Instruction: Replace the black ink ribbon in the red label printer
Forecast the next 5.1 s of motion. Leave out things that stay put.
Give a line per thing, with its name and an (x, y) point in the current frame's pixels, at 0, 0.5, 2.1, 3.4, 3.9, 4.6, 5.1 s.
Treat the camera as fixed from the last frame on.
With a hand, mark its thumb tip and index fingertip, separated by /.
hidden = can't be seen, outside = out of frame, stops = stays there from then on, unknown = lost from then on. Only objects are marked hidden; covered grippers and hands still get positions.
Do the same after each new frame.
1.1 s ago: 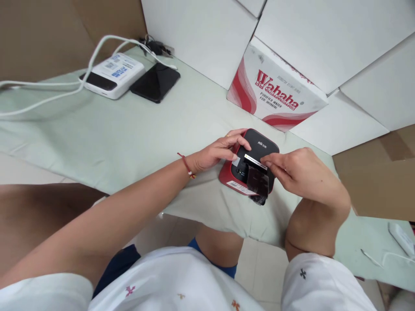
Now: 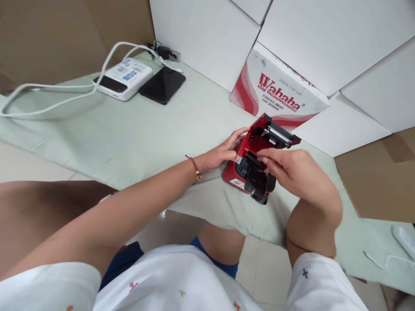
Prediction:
black ink ribbon roll: (255, 164) (257, 160) (292, 196) stops
black ink ribbon roll: hidden hidden (268, 170) (256, 162) (258, 168) stops
left hand: (239, 161)/(253, 130) (236, 141)/(233, 128) (216, 108)/(230, 115) (227, 125)/(234, 124) (232, 131)/(235, 130) (242, 131)/(250, 143) (243, 162)/(253, 127)
right hand: (265, 161)/(255, 163) (260, 160)/(253, 154) (278, 176)/(265, 168) (269, 172)/(249, 169) (281, 143)/(280, 121) (273, 167)/(264, 172) (276, 166)/(261, 167)

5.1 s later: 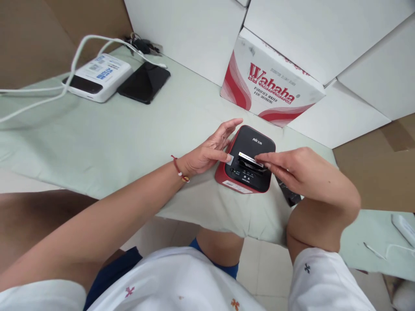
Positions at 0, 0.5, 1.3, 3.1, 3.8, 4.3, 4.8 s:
black ink ribbon roll: (289, 194) (289, 194) hidden (305, 186) (251, 157) (250, 158) (246, 160)
black ink ribbon roll: (250, 165) (250, 165) (251, 159) (255, 199) stops
left hand: (234, 162)/(244, 123) (230, 159)/(241, 118) (230, 159)/(246, 132) (231, 159)/(245, 134) (231, 159)/(246, 134) (230, 159)/(246, 134) (231, 158)/(246, 129)
right hand: (270, 164)/(255, 166) (268, 189)/(238, 188) (254, 160)/(245, 152) (304, 192)/(293, 179) (249, 155)/(245, 153) (249, 155)/(245, 157) (290, 124)/(284, 112)

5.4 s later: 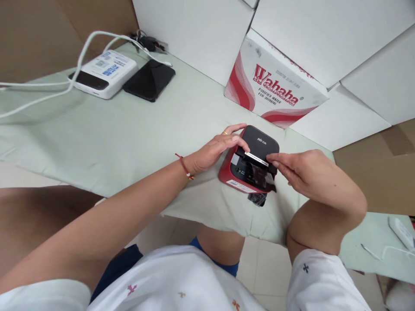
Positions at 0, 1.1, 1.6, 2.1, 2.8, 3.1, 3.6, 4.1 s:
black ink ribbon roll: (257, 175) (257, 175) (252, 157) (296, 180) (274, 204) stops
black ink ribbon roll: (257, 199) (257, 199) (257, 199) (257, 199) (291, 183) (257, 156) (253, 159) (248, 163)
left hand: (240, 138)/(250, 153) (236, 160)/(250, 123) (234, 160)/(251, 133) (234, 160)/(251, 131) (235, 160)/(251, 132) (236, 159)/(250, 130) stops
right hand: (278, 163)/(269, 167) (283, 163)/(265, 161) (255, 158)/(250, 155) (302, 176)/(296, 173) (302, 190)/(289, 178) (260, 156)/(257, 149) (254, 160)/(245, 155) (310, 133)/(317, 120)

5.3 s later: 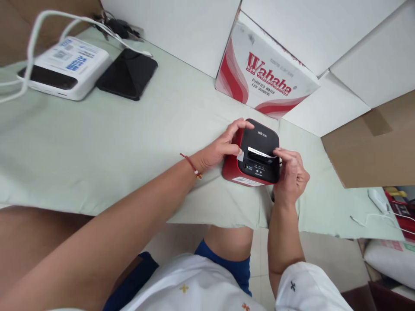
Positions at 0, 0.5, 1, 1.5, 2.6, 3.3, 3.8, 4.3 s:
black ink ribbon roll: (280, 196) (280, 196) (280, 196) (280, 196) (289, 174) (259, 150) (262, 169) (262, 169)
black ink ribbon roll: (259, 159) (259, 159) (259, 159) (258, 154) (254, 210) stops
right hand: (290, 160)/(271, 156) (279, 175)/(255, 174) (277, 149)/(267, 160) (258, 156)/(253, 151) (292, 174)/(292, 168) (262, 154)/(257, 145) (269, 138)/(262, 138) (297, 144)/(282, 140)

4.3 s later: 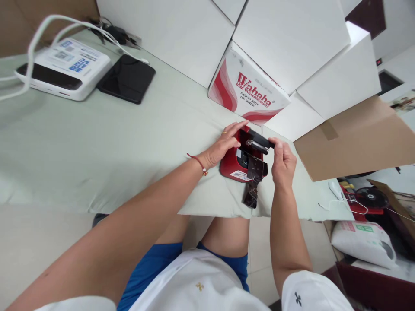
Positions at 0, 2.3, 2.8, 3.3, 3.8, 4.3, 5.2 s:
black ink ribbon roll: (255, 164) (275, 181) (266, 192) stops
black ink ribbon roll: (250, 196) (250, 196) (268, 182) (251, 148) (249, 154) (250, 159) (250, 159)
right hand: (280, 142)/(268, 140) (281, 178)/(280, 176) (269, 179)/(264, 172) (253, 152)/(247, 145) (248, 151)/(240, 152) (272, 127)/(272, 119) (269, 161)/(260, 151)

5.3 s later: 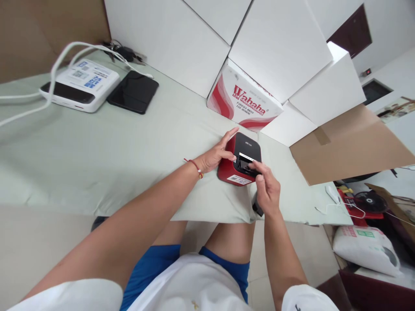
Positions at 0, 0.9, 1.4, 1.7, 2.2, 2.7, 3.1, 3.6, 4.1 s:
black ink ribbon roll: (257, 205) (257, 205) (257, 205) (264, 188) (278, 171) (244, 155) (249, 168) stops
black ink ribbon roll: (246, 166) (242, 151) (243, 177) (243, 194) stops
left hand: (236, 159)/(242, 128) (235, 157)/(242, 135) (235, 156)/(241, 136) (234, 156)/(242, 135) (234, 156)/(241, 133) (235, 156)/(240, 130) (236, 156)/(240, 130) (233, 138)/(241, 137) (234, 158)/(239, 140)
right hand: (258, 174)/(251, 161) (247, 155)/(242, 148) unknown

